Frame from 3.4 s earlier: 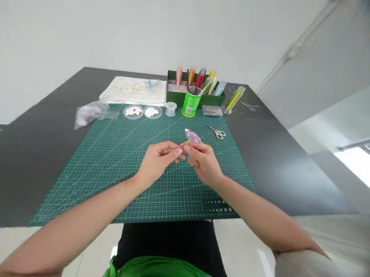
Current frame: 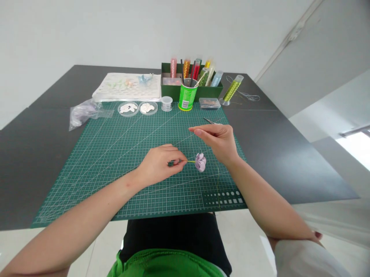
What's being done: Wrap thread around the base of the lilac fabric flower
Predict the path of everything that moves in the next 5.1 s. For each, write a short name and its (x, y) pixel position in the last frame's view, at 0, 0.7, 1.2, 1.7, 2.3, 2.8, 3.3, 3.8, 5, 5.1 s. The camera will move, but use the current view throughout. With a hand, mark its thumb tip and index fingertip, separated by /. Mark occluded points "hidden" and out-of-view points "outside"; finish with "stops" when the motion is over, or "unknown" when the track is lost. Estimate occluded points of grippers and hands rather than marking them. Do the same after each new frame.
lilac fabric flower with green stem: (199, 162) (193, 140) (192, 140) (190, 139) (185, 132) (188, 133) (192, 137) (193, 132) (189, 135) (190, 138)
thin green thread: (218, 178) hidden hidden hidden hidden hidden hidden hidden (214, 189) (216, 186)
left hand: (184, 161)/(185, 166) (176, 147)/(177, 152) (176, 144)/(174, 151) (176, 143)/(171, 148) (170, 137)/(168, 144) (174, 140)/(172, 148) (179, 143)/(177, 148) (184, 147)/(183, 149) (173, 145)/(173, 150) (175, 149)/(176, 155)
right hand: (193, 130)/(188, 130) (178, 147)/(178, 149) (173, 157)/(170, 165) (188, 130)/(194, 139) (198, 124)/(196, 112) (180, 140)/(172, 129) (180, 139)/(173, 138) (183, 138)/(180, 142) (190, 148)/(184, 149) (191, 145)/(186, 146)

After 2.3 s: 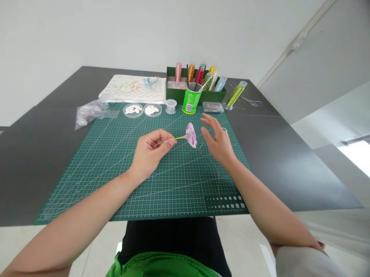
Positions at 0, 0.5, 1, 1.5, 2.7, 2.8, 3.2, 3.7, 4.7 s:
lilac fabric flower with green stem: (190, 135) (193, 136) (197, 140) (198, 136) (194, 138) (194, 141) (204, 166) (211, 165) (202, 145)
thin green thread: hidden hidden hidden hidden (219, 192) (220, 190) (221, 184) (219, 185) (198, 172)
left hand: (176, 140)/(173, 146) (179, 142)/(177, 150) (184, 145)/(182, 151) (188, 150)/(188, 152) (177, 147)/(178, 152) (179, 151)/(180, 157) (186, 165)/(186, 169) (191, 164)/(189, 168) (187, 146)/(184, 154)
right hand: (202, 128)/(200, 115) (185, 143)/(178, 131) (186, 142)/(178, 140) (189, 141)/(184, 145) (195, 151)/(189, 151) (196, 148)/(191, 149) (191, 145)/(191, 149) (187, 150)/(191, 152) (172, 157)/(175, 161)

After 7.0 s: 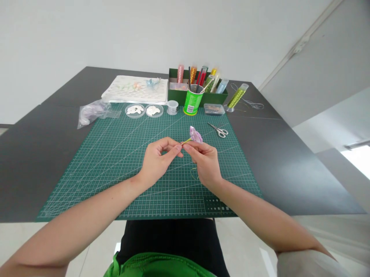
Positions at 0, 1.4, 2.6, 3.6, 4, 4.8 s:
lilac fabric flower with green stem: (195, 135) (211, 166) (189, 135) (208, 168) (208, 168) (197, 157)
thin green thread: (194, 172) (220, 180) (181, 152) (219, 182) stops
left hand: (182, 146)/(182, 152) (192, 165)/(192, 170) (173, 143)/(174, 149) (192, 167)/(189, 172) (192, 168)/(189, 173) (183, 159)/(181, 163)
right hand: (183, 145)/(182, 146) (193, 144)/(195, 147) (186, 164)/(183, 168) (195, 140)/(194, 144) (196, 140)/(196, 144) (194, 155)/(196, 158)

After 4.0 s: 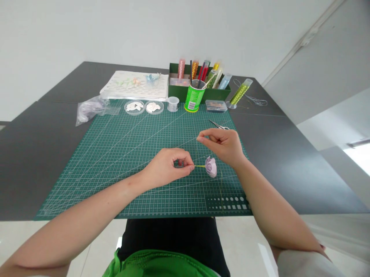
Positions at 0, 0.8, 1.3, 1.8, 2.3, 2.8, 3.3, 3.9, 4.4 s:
lilac fabric flower with green stem: (210, 167) (198, 155) (211, 166) (202, 140) (199, 139) (196, 136) (196, 135) (205, 126) (202, 128)
left hand: (193, 167)/(190, 172) (184, 157)/(182, 162) (192, 164)/(192, 169) (182, 146)/(182, 152) (180, 145)/(179, 151) (179, 143)/(178, 148) (180, 144)/(180, 150) (189, 146)/(194, 144) (188, 146)/(195, 145)
right hand: (198, 138)/(197, 142) (196, 153)/(198, 157) (195, 139)/(196, 142) (175, 163)/(184, 165) (176, 155)/(178, 158) (180, 149)/(169, 137) (186, 140)/(180, 143) (195, 132)/(192, 136) (194, 136)/(190, 140)

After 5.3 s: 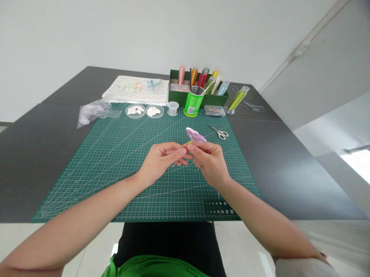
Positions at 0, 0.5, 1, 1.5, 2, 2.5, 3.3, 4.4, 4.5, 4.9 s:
lilac fabric flower with green stem: (195, 136) (196, 136) (188, 131) (199, 152) (208, 171) (214, 173) (206, 153) (188, 123) (199, 127) (209, 134)
thin green thread: hidden hidden (180, 148) (220, 182) (220, 185) (219, 191) hidden (221, 175) (223, 184) (197, 152)
left hand: (189, 150)/(190, 154) (188, 149)/(182, 154) (175, 143)/(173, 148) (182, 160)/(181, 165) (187, 173)/(185, 178) (190, 173)/(190, 179) (186, 158)/(185, 163) (176, 130)/(168, 134) (183, 133)/(175, 137) (194, 142)/(187, 149)
right hand: (187, 145)/(184, 147) (187, 145)/(185, 146) (184, 158)/(179, 161) (205, 144)/(202, 145) (202, 137)/(198, 136) (192, 140)/(189, 139) (183, 148)/(182, 152) (213, 127)/(208, 130) (203, 137)/(196, 130) (189, 156)/(187, 138)

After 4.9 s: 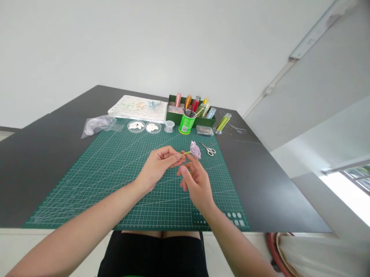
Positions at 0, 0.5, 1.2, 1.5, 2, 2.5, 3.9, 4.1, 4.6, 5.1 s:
lilac fabric flower with green stem: (195, 150) (191, 154) (193, 162) (196, 169) (199, 176) (201, 179) (181, 146) (179, 146) (182, 152) (187, 165)
thin green thread: (186, 164) (185, 171) (182, 173) (185, 162) (188, 163) (186, 167) (172, 162) (173, 162) (199, 201) (204, 195)
left hand: (184, 156)/(178, 161) (181, 161)/(177, 166) (179, 167)/(178, 171) (180, 172)/(179, 178) (184, 176)/(180, 181) (185, 178)/(181, 183) (169, 154)/(167, 159) (168, 153)/(166, 157) (169, 157)/(168, 160) (174, 166)/(172, 169)
right hand: (180, 167)/(179, 152) (191, 189)/(191, 177) (190, 190)/(184, 187) (190, 154)/(189, 157) (190, 150)/(189, 152) (185, 153)/(184, 155) (177, 174)/(179, 178) (178, 175)/(180, 179) (185, 170)/(182, 171) (192, 161)/(188, 161)

